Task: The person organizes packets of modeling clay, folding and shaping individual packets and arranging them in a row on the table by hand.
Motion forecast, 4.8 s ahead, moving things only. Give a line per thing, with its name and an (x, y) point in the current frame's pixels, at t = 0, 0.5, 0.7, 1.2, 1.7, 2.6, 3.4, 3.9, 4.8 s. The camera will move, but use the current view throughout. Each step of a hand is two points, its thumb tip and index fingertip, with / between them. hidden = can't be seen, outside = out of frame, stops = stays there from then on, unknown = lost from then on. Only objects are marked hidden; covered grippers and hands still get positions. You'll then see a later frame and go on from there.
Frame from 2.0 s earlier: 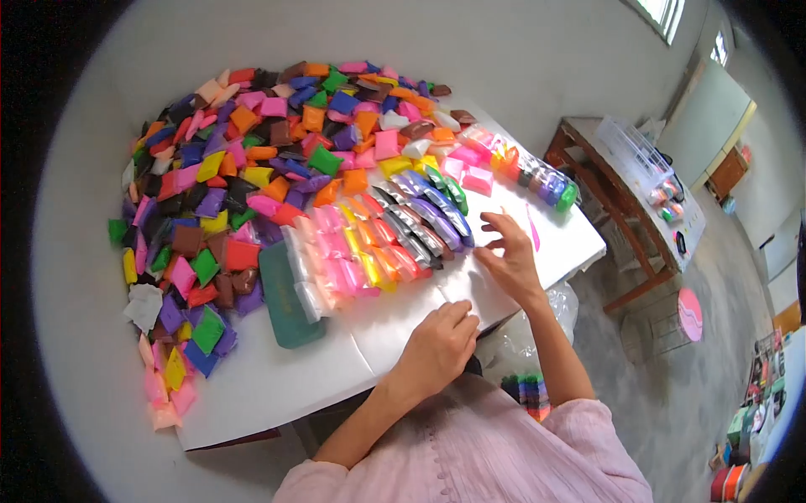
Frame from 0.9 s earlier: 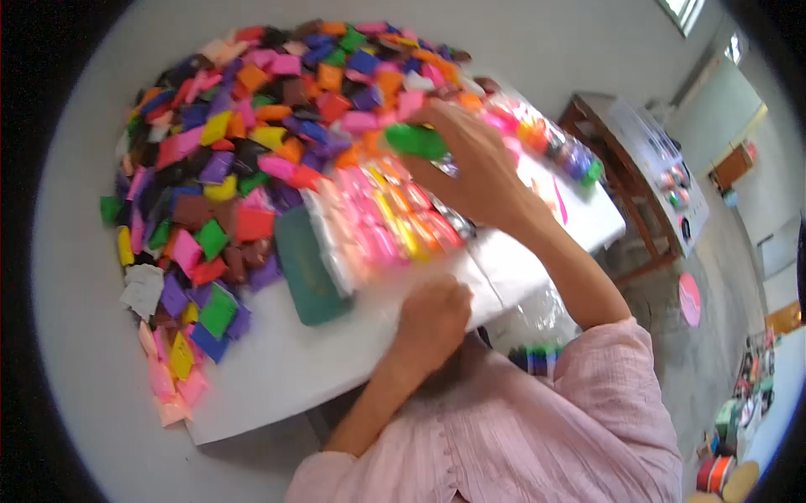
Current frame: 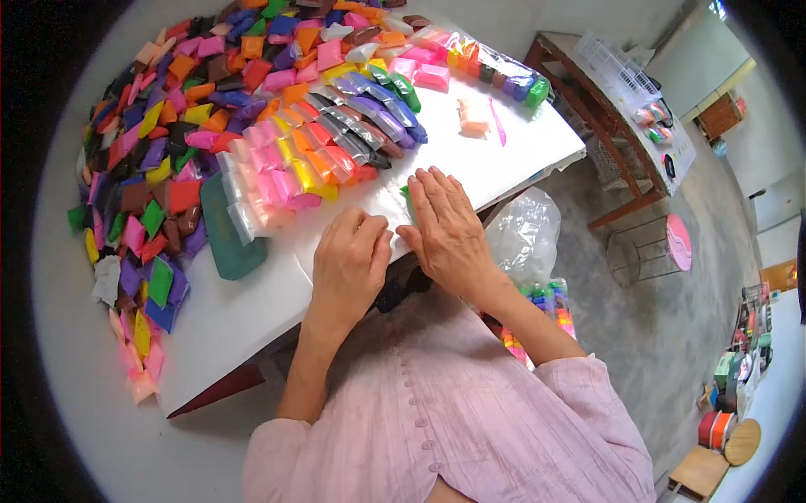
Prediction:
green clay packet: (408, 197) (434, 200) (437, 196) (441, 195) (456, 194) (421, 112) stops
left hand: (386, 238)/(382, 229) (436, 231)/(424, 218) (430, 226)/(422, 221) (425, 227)/(423, 224) (441, 241)/(447, 222) (407, 224)/(411, 199) (403, 232)/(409, 208) (307, 265)/(304, 257) (310, 272)/(302, 270)
right hand: (403, 231)/(415, 180) (460, 221)/(468, 206) (457, 219)/(467, 209) (458, 228)/(463, 218) (451, 211)/(466, 192) (436, 125)/(417, 100) (453, 140)/(450, 117) (403, 210)/(399, 201) (351, 166)/(343, 155)

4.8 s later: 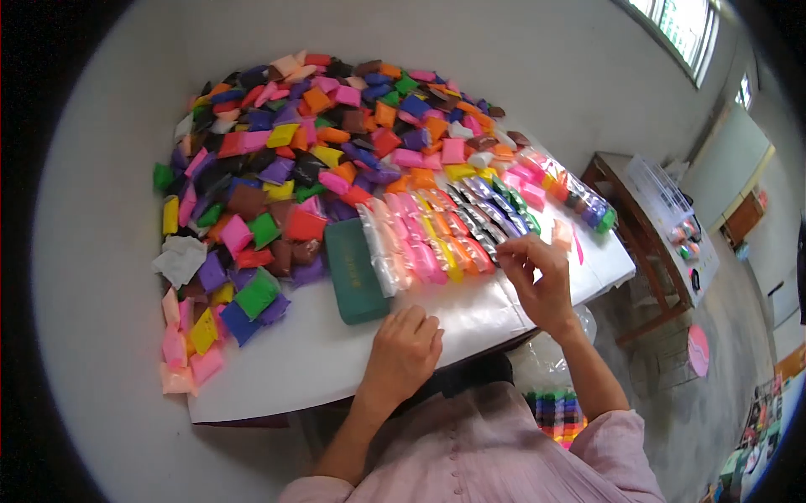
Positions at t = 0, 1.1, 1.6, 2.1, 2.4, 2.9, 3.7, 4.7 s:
white clay packet: (505, 140) (505, 140) (505, 140) (505, 140) (505, 140) (505, 140) hidden (542, 269)
left hand: (438, 335)/(432, 332) (446, 351)/(441, 333) (443, 350)/(438, 346) (445, 360)/(441, 342) (436, 352)/(434, 337) (438, 342)/(439, 327) (441, 345)/(441, 328) (436, 339)/(438, 328)
right hand: (504, 260)/(501, 250) (347, 84)/(341, 75) (248, 97)/(237, 88) (290, 83)/(283, 65) (296, 93)/(292, 77) (379, 159)/(371, 138) (510, 133)/(515, 132) (540, 286)/(543, 260)

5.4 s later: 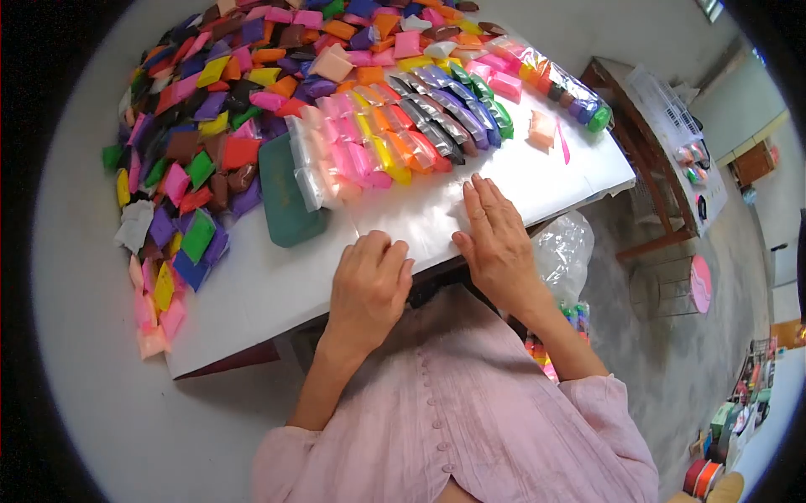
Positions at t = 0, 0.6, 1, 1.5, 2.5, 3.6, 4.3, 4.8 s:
white clay packet: (482, 198) (464, 221) (462, 213) (457, 227) (326, 230) (328, 225) stops
left hand: (405, 264)/(402, 250) (458, 264)/(442, 240) (456, 245)/(449, 237) (429, 263)/(432, 247) (324, 259)/(313, 241) (276, 157)/(275, 117) stops
right hand: (459, 234)/(470, 189) (503, 245)/(509, 217) (485, 238)/(493, 233) (471, 251)/(481, 248) (346, 250)/(352, 239) (345, 250)/(350, 238) (343, 247)/(352, 239) (344, 245)/(358, 245)

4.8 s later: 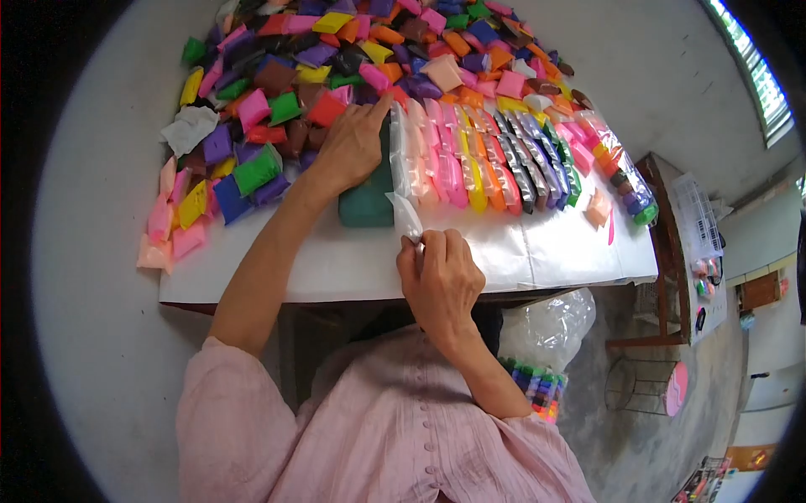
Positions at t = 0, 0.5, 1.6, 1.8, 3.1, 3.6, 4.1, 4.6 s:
peach clay packet: (442, 73) (442, 73) (442, 73) (442, 73) (494, 266) (499, 271) (499, 267) (505, 274)
left hand: (368, 131)/(386, 93) (368, 133)/(382, 94) (345, 114)/(371, 75) (352, 127)/(371, 93) (482, 292)/(478, 280) (477, 287)/(480, 283) (480, 288)/(483, 285) (467, 299)/(478, 286)
right hand: (411, 243)/(425, 249) (404, 243)/(427, 240) (512, 141)/(525, 143) (476, 77)/(488, 79) (504, 276)/(531, 256) (499, 306)/(525, 265) (506, 295)/(517, 296) (503, 284)/(498, 278)

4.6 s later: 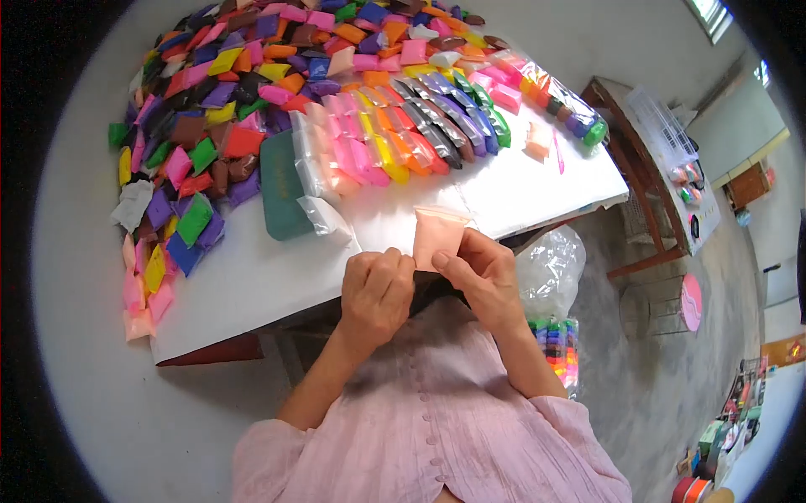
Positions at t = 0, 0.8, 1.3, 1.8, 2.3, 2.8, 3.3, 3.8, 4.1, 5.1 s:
peach clay packet: (438, 238) (344, 212) stops
hot pink clay packet: (365, 62) (365, 62) (365, 62) (363, 61) (379, 18) (432, 222) (493, 197) stops
left hand: (408, 274)/(410, 258) (322, 245)/(314, 231) (310, 245)/(310, 244) (303, 247)/(303, 243) (301, 248)/(301, 243) (305, 272)/(307, 261) (297, 264)/(300, 258) (298, 257)/(301, 254) (299, 256)/(301, 249) (313, 262)/(310, 250)
right hand: (433, 248)/(430, 243) (365, 234)/(365, 206) (399, 149)/(396, 122) (363, 66)/(365, 59) (377, 30)/(397, 23) (435, 217)/(431, 220) (512, 185)/(524, 172) (525, 113)/(534, 111) (445, 54)/(450, 51) (413, 49)/(410, 41)

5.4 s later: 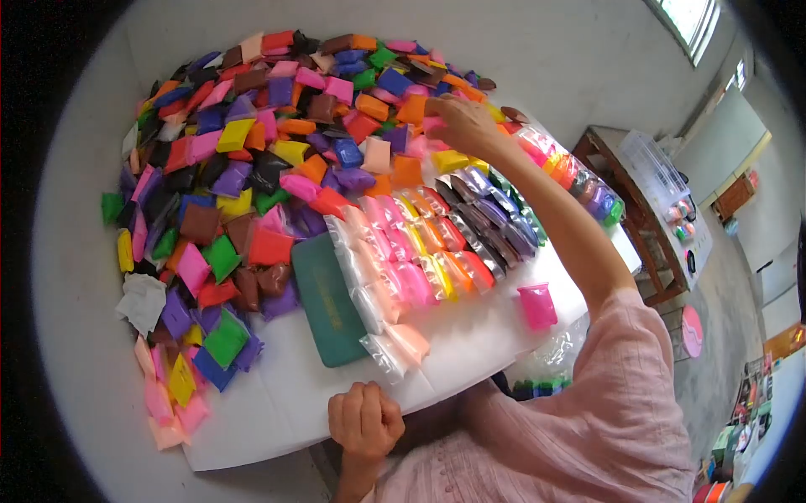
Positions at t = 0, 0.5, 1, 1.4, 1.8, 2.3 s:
light pink clay packet: (435, 127) (461, 363) (462, 363) (476, 358) (483, 353) (490, 374)
left hand: (372, 390)/(372, 383) (392, 411)/(397, 404) (463, 397)/(460, 382) (471, 389)/(466, 380) (468, 382)/(472, 378) (460, 395)/(465, 387)
right hand: (429, 134)/(428, 114) (467, 386)/(466, 359) (474, 387)/(470, 356) (498, 373)/(506, 364) (500, 381)/(506, 376) (497, 391)/(495, 380)

